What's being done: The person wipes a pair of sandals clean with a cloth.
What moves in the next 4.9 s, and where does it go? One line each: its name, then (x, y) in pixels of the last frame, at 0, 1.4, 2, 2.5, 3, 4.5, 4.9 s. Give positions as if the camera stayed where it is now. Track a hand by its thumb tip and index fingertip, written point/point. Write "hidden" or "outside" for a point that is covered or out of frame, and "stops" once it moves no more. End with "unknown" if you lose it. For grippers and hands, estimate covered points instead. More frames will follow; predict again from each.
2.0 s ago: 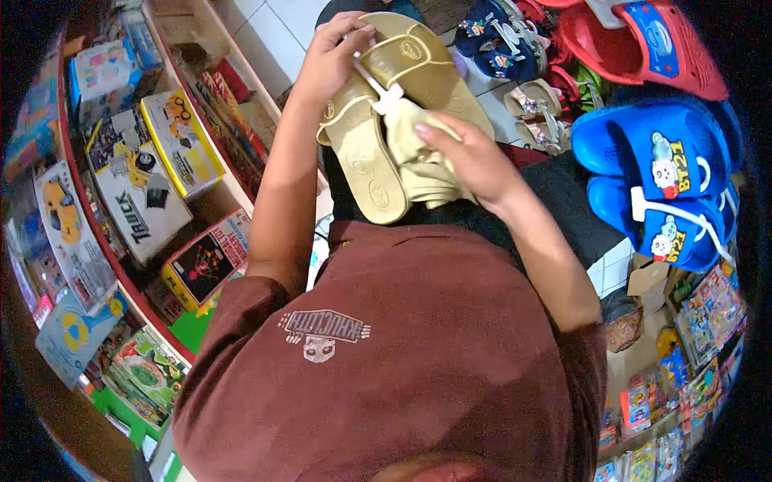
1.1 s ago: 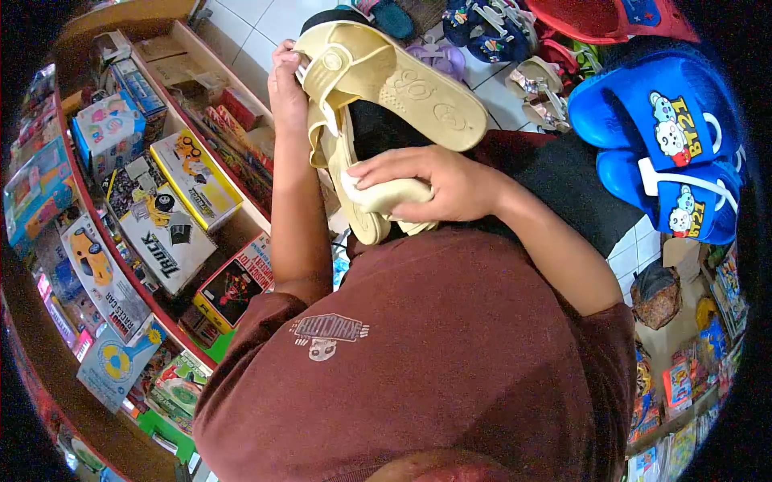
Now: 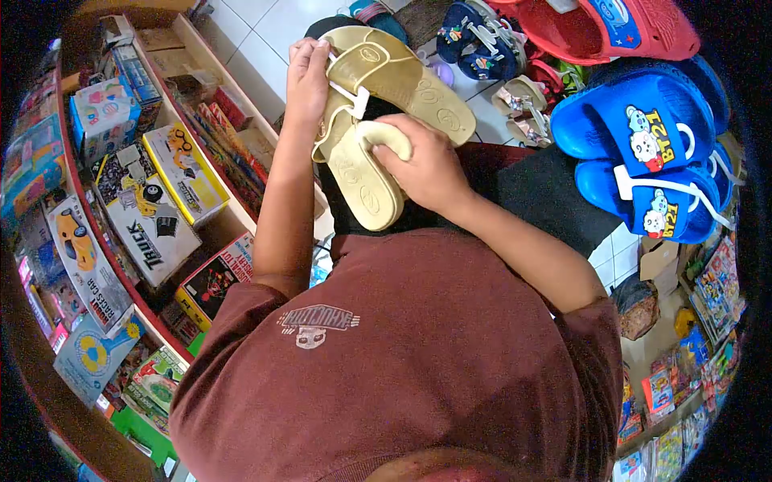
pair of gold sandals on white hanger: (374, 108) (382, 119) (391, 109) (385, 107) (380, 107) (384, 129) (385, 127)
pale yellow cloth: (386, 139) (433, 182) (455, 146) (462, 142) (459, 141) (437, 172) (449, 170)
left hand: (321, 43)/(332, 52) (351, 41)/(346, 43) (367, 44)/(352, 46) (365, 41)/(352, 46) (357, 45)/(348, 54) (381, 65)/(370, 52) (382, 68)/(368, 51)
right hand: (376, 151)/(378, 128) (411, 183)/(420, 173) (450, 148)/(457, 133) (449, 134)/(455, 133) (444, 128)/(440, 129) (427, 150)/(450, 143) (440, 146)/(463, 138)

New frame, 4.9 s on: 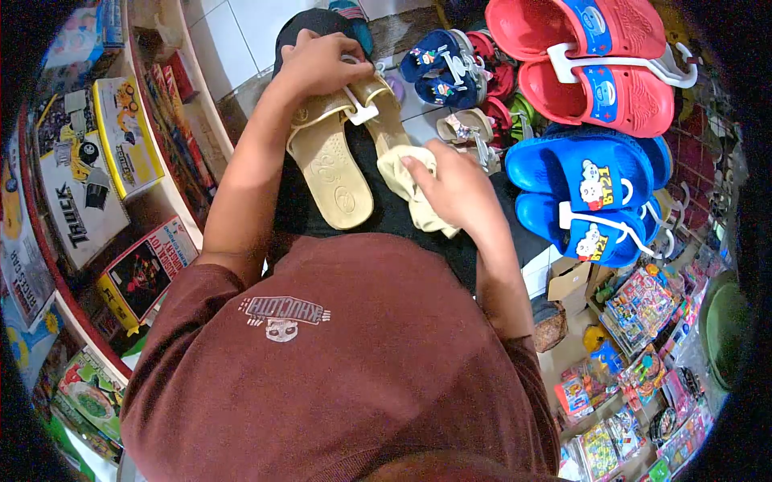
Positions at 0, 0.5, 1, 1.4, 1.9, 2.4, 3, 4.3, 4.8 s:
pair of gold sandals on white hanger: (350, 130) (348, 131) (345, 130) (346, 127) (342, 126) (349, 120) (361, 108) (363, 114) (369, 112)
pale yellow cloth: (410, 183) (398, 169) (405, 167) (410, 166) (400, 136) (424, 113) (337, 162) (367, 164) (381, 170)
left hand: (367, 73)/(355, 53) (364, 72)/(356, 60) (361, 69)/(355, 55) (358, 60)/(352, 52) (348, 50)/(333, 47) (342, 67)/(346, 50) (346, 70)/(344, 50) (350, 62)/(351, 46) (346, 60)/(351, 45)
right hand: (410, 160)/(427, 156) (394, 144)/(415, 143) (403, 162)/(412, 137) (415, 181)/(420, 159) (396, 148)/(404, 112) (429, 117)/(429, 97) (348, 195)/(331, 150) (365, 188)/(354, 140) (387, 195)/(371, 149)

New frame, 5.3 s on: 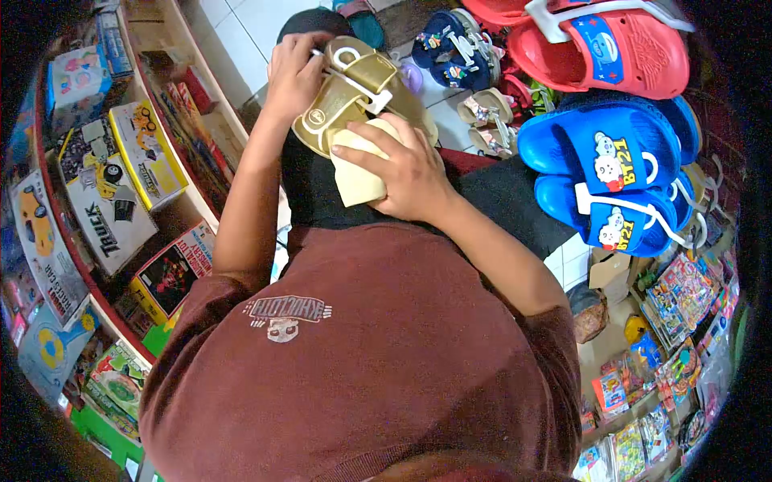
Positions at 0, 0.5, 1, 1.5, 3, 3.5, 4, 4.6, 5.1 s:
pair of gold sandals on white hanger: (364, 104) (363, 103) (357, 100) (347, 91) (354, 102) (360, 104) (361, 105) (365, 109) (360, 89)
pale yellow cloth: (362, 166) (365, 164) (369, 165) (378, 152) (391, 148) (402, 152) (419, 133) (445, 166) (450, 110)
left hand: (323, 63)/(331, 43) (318, 62)/(335, 48) (328, 45)/(322, 45) (291, 71)/(293, 43) (337, 78)/(336, 50) (337, 74)/(337, 48) (336, 73)/(336, 49) (337, 71)/(338, 46) (320, 71)/(307, 53)
right hand: (369, 186)/(338, 152) (370, 189)/(345, 152) (378, 193)/(352, 155) (387, 178)/(355, 147) (407, 168)/(381, 134) (412, 169)/(395, 136) (413, 138)/(412, 107) (427, 150)/(446, 146) (438, 114)/(453, 79)

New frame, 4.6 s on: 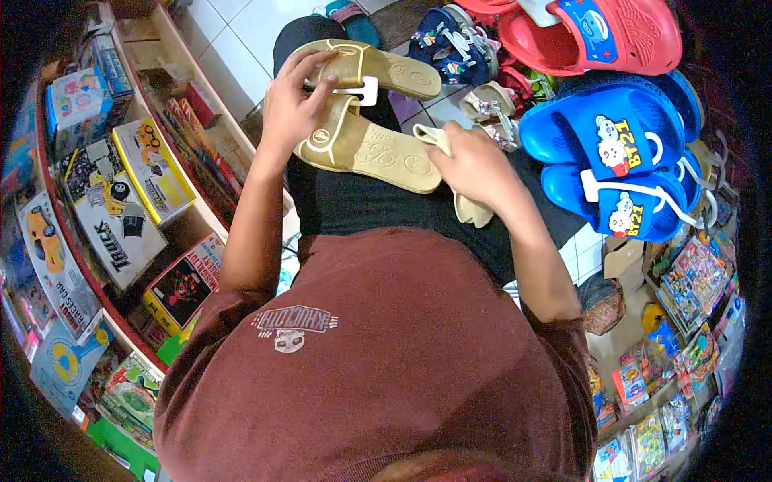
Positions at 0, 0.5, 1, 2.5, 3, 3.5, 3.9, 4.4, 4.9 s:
pair of gold sandals on white hanger: (364, 111) (357, 92) (361, 84) (356, 96) (358, 90) (353, 63) (345, 54) stops
pale yellow cloth: (449, 163) (449, 106) (429, 105) (438, 136) (454, 111) (359, 130) (390, 94) (392, 62) (382, 73)
left hand: (333, 76)/(332, 51) (316, 77)/(302, 60) (317, 76)/(301, 59) (309, 150)/(338, 92) (315, 138)/(324, 94) (329, 127)/(316, 83) (323, 117)/(313, 81) stops
right hand: (430, 148)/(448, 143) (437, 110)/(449, 75) (418, 134)/(405, 92) (423, 110)/(417, 94) (446, 99)/(455, 61) (370, 152)/(338, 133) (392, 127)/(348, 98) (403, 92)/(370, 51) (379, 95)/(352, 74)

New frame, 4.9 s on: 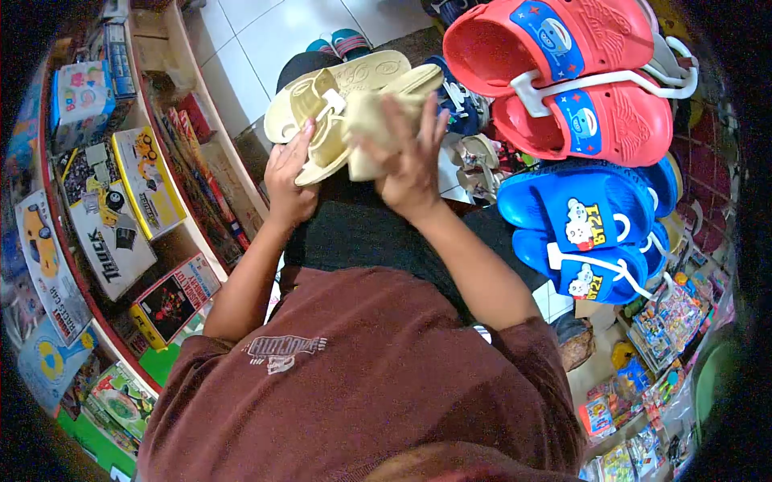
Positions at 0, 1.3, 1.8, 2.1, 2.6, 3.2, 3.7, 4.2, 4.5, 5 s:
pale yellow cloth: (376, 133) (419, 122) (431, 127) (367, 175) (355, 184) (374, 156) (427, 127) (391, 140) (366, 172) (396, 143)
right hand: (371, 152)/(349, 132) (406, 137)/(452, 94) (426, 122)/(461, 86) (359, 194)/(386, 125) (353, 210)/(356, 147) (370, 182)/(380, 121) (436, 105)/(440, 85) (379, 142)/(414, 99) (357, 192)/(371, 128) (390, 167)/(417, 106)

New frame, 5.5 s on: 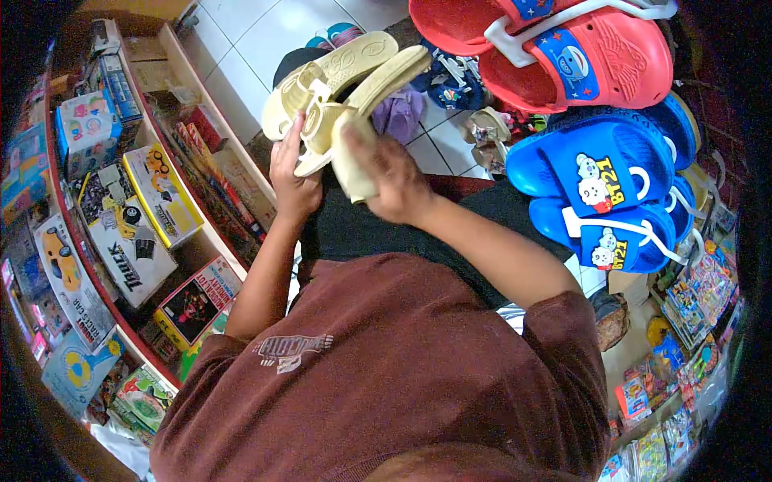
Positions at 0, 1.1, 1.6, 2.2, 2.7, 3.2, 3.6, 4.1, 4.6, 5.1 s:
pair of gold sandals on white hanger: (335, 94) (336, 96) (336, 96) (335, 97) (339, 94) (338, 95) (340, 101) (337, 124) (339, 131) (345, 126)
pale yellow cloth: (353, 159) (422, 98) (419, 103) (410, 109) (332, 185) (330, 196) (401, 127) (403, 119) (389, 110) (394, 111)
left hand: (325, 151)/(300, 114) (320, 151)/(303, 118) (320, 149)/(302, 114) (319, 149)/(301, 116) (323, 152)/(301, 114) (325, 151)/(300, 114) (319, 157)/(311, 116) (367, 207)/(337, 148) (325, 178)/(339, 156) (375, 168)/(355, 134)
right hand: (357, 179)/(343, 127) (420, 99)/(443, 51) (408, 106)/(445, 57) (395, 122)/(432, 69) (345, 216)/(312, 166) (350, 217)/(311, 165) (398, 110)/(409, 65) (399, 99)/(392, 71) (383, 121)/(388, 69) (380, 128)/(389, 71)

